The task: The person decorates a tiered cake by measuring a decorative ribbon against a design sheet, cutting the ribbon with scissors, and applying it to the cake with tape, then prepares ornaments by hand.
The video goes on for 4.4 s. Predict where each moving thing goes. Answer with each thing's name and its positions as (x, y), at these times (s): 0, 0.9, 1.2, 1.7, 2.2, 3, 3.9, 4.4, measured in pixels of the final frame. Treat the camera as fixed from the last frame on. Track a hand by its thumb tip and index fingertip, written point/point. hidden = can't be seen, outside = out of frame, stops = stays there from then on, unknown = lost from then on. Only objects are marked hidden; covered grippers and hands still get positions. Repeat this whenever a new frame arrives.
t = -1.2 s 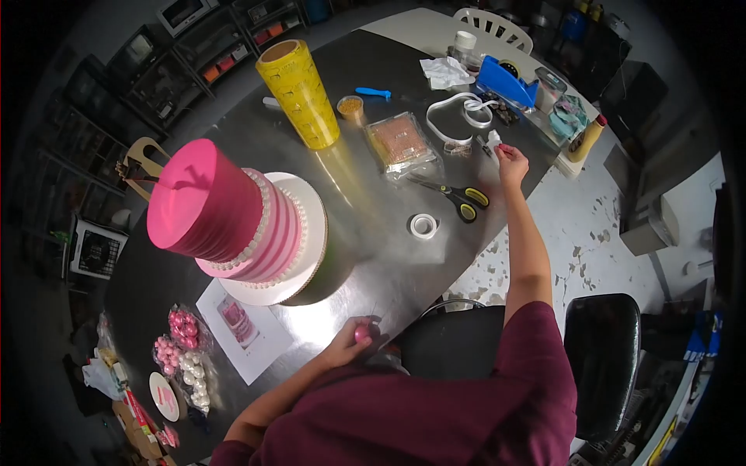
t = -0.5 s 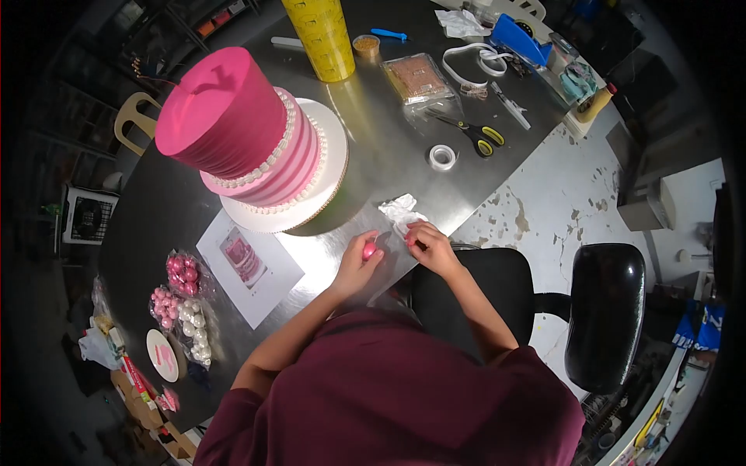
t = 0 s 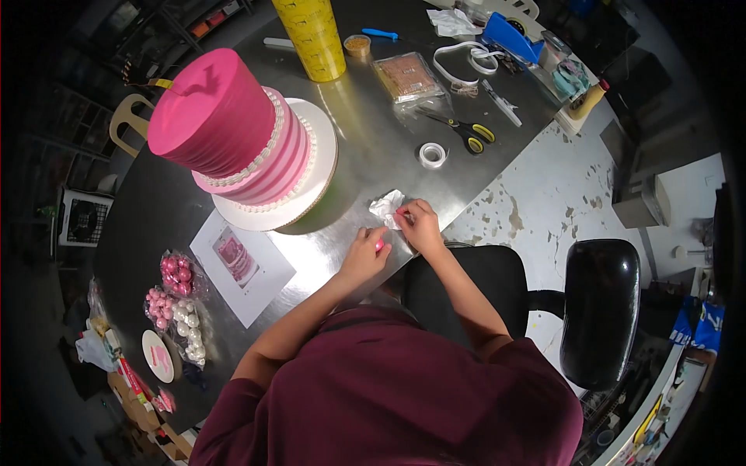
pink ball ornament: (380, 246) (382, 246) (382, 246) hidden hidden (357, 249) stops
small red glue tube: (402, 213) (398, 214) (396, 213) (394, 211) (394, 210) (385, 241) (306, 412) (314, 458)
left hand: (387, 247)/(385, 228) (390, 250)/(386, 229) (386, 249)/(384, 229) (382, 251)/(382, 233) (375, 252)/(371, 230) (333, 278)/(330, 279) (310, 445)/(293, 446) (329, 465)/outside
right hand: (400, 217)/(402, 213) (396, 222)/(392, 212) (395, 218)/(391, 215) (393, 217)/(391, 210) (393, 217)/(390, 209) (375, 241)/(386, 253) (300, 416)/(309, 410) (316, 460)/(316, 457)

